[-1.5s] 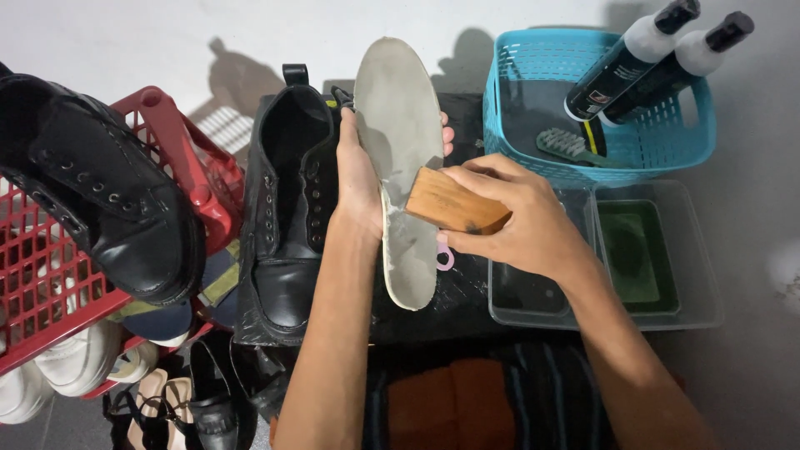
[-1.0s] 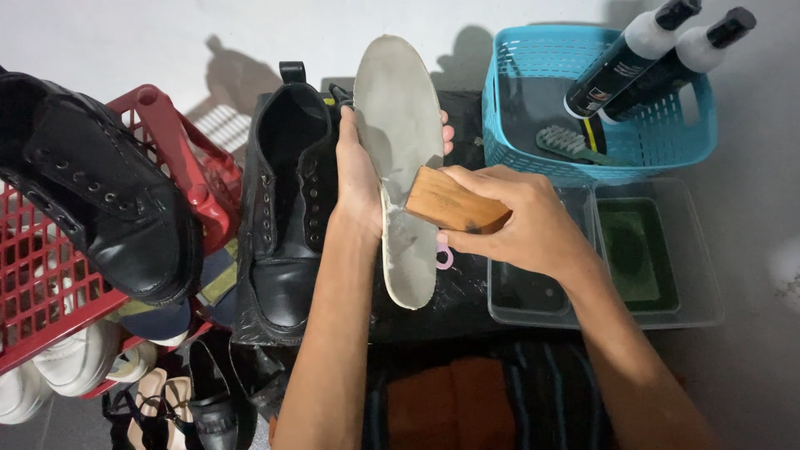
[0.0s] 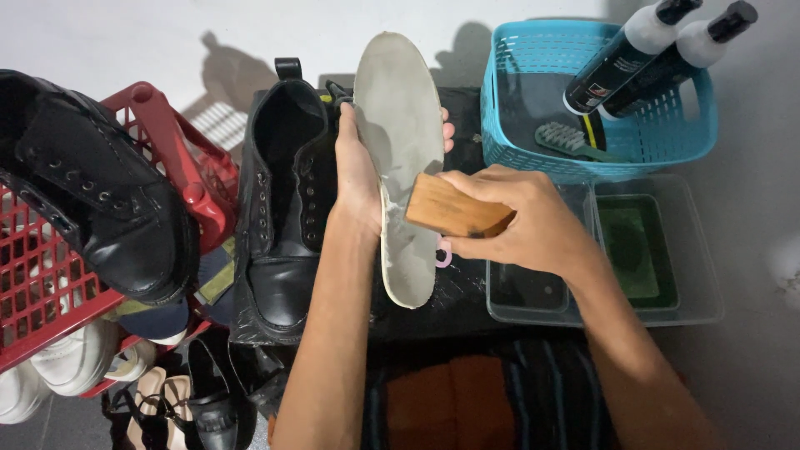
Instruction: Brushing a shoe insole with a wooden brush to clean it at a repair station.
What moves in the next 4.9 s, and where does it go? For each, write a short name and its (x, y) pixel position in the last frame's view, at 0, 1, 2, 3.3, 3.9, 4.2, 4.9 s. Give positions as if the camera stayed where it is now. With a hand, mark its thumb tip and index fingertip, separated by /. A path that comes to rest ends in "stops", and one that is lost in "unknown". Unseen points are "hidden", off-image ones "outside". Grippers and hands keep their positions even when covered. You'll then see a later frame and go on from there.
grey shoe insole: (402, 165) (417, 142) (421, 132) (409, 136) (408, 139) (403, 144) (417, 150)
wooden shoe brush: (458, 206) (483, 184) (476, 173) (453, 180) (473, 187) (469, 192) (462, 189)
left hand: (351, 93)/(432, 104) (345, 89)/(468, 93) (356, 86)/(472, 98) (356, 90)/(454, 106) (361, 83)/(441, 101) (361, 91)/(427, 108) (389, 89)/(450, 104)
right hand: (450, 254)/(441, 180) (465, 211)/(477, 147) (453, 203)/(472, 139) (433, 212)/(450, 149) (453, 227)/(461, 162) (449, 228)/(456, 164) (447, 216)/(453, 150)

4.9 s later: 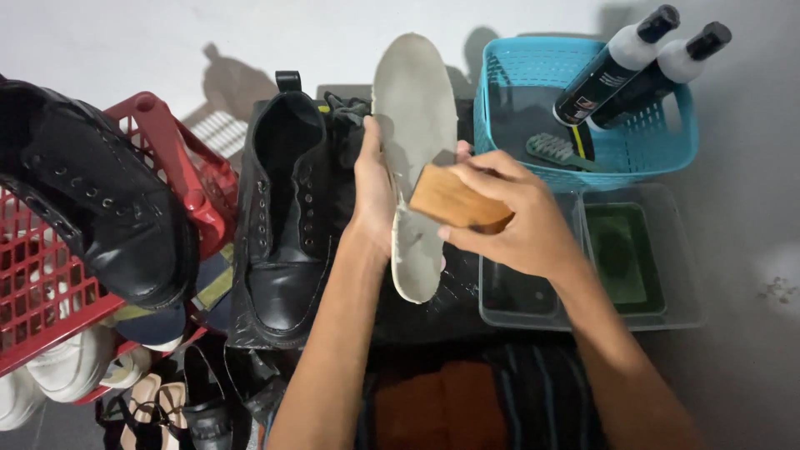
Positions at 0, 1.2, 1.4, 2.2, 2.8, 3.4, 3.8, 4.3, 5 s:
grey shoe insole: (416, 162) (418, 150) (420, 153) (409, 149) (423, 152) (416, 173) (409, 184) (417, 185) (422, 185)
wooden shoe brush: (460, 200) (469, 186) (465, 198) (461, 234) (455, 207) (440, 210) (429, 209) (446, 199) (455, 175)
left hand: (391, 104)/(448, 118) (378, 97)/(447, 118) (379, 107)/(454, 126) (363, 108)/(443, 123) (391, 97)/(443, 110) (372, 111)/(448, 118) (350, 114)/(446, 126) (358, 112)/(454, 120) (374, 113)/(450, 118)
right hand: (445, 226)/(451, 163) (451, 221)/(462, 158) (448, 234)/(455, 175) (447, 270)/(439, 207) (437, 239)/(441, 171) (423, 235)/(423, 188) (410, 234)/(420, 177) (431, 230)/(439, 168) (437, 204)/(454, 150)

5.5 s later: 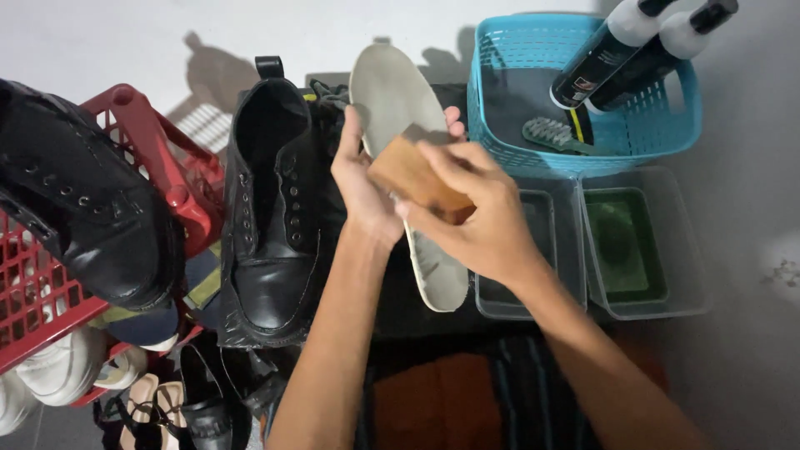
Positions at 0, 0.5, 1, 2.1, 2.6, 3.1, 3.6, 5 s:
grey shoe insole: (411, 174) (413, 169) (417, 169) (419, 168) (431, 174) (428, 180) (419, 176) (406, 163)
wooden shoe brush: (421, 181) (443, 158) (457, 152) (455, 146) (459, 129) (448, 154) (452, 169) (459, 185)
left hand: (350, 102)/(442, 108) (354, 106)/(427, 95) (359, 108)/(433, 97) (362, 99)/(430, 95) (381, 100)/(450, 104) (383, 105)/(442, 114) (369, 99)/(441, 103) (333, 92)/(437, 89)
right hand: (408, 203)/(425, 141) (427, 181)/(456, 120) (435, 173)/(464, 114) (436, 182)/(455, 114) (439, 163)/(465, 106) (433, 182)/(446, 120) (440, 198)/(450, 135) (446, 192)/(443, 154)

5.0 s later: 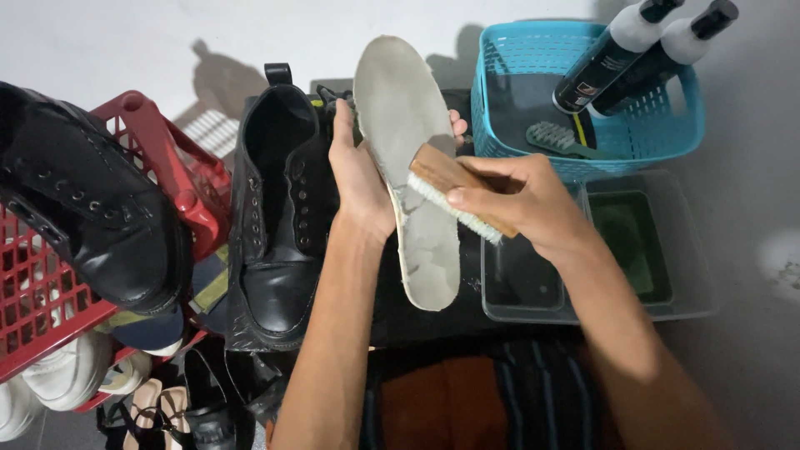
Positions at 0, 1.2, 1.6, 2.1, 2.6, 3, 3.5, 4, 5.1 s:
grey shoe insole: (412, 169) (403, 144) (401, 139) (402, 138) (410, 141) (405, 141) (401, 141) (390, 139) (395, 146)
wooden shoe brush: (465, 191) (451, 195) (444, 198) (443, 189) (454, 197) (449, 183) (447, 207) (443, 192) (446, 208)
left hand: (341, 99)/(444, 96) (366, 105)/(434, 112) (363, 98)/(432, 105) (358, 97)/(434, 105) (370, 100)/(447, 112) (365, 94)/(442, 106) (362, 101)/(427, 104) (351, 98)/(414, 98) (355, 103)/(419, 110)
right hand: (452, 199)/(449, 161) (433, 240)/(437, 175) (428, 229)/(436, 165) (428, 224)/(437, 163) (433, 226)/(440, 167) (431, 220)/(436, 160) (433, 243)/(430, 178) (433, 230)/(428, 169) (434, 234)/(423, 177)

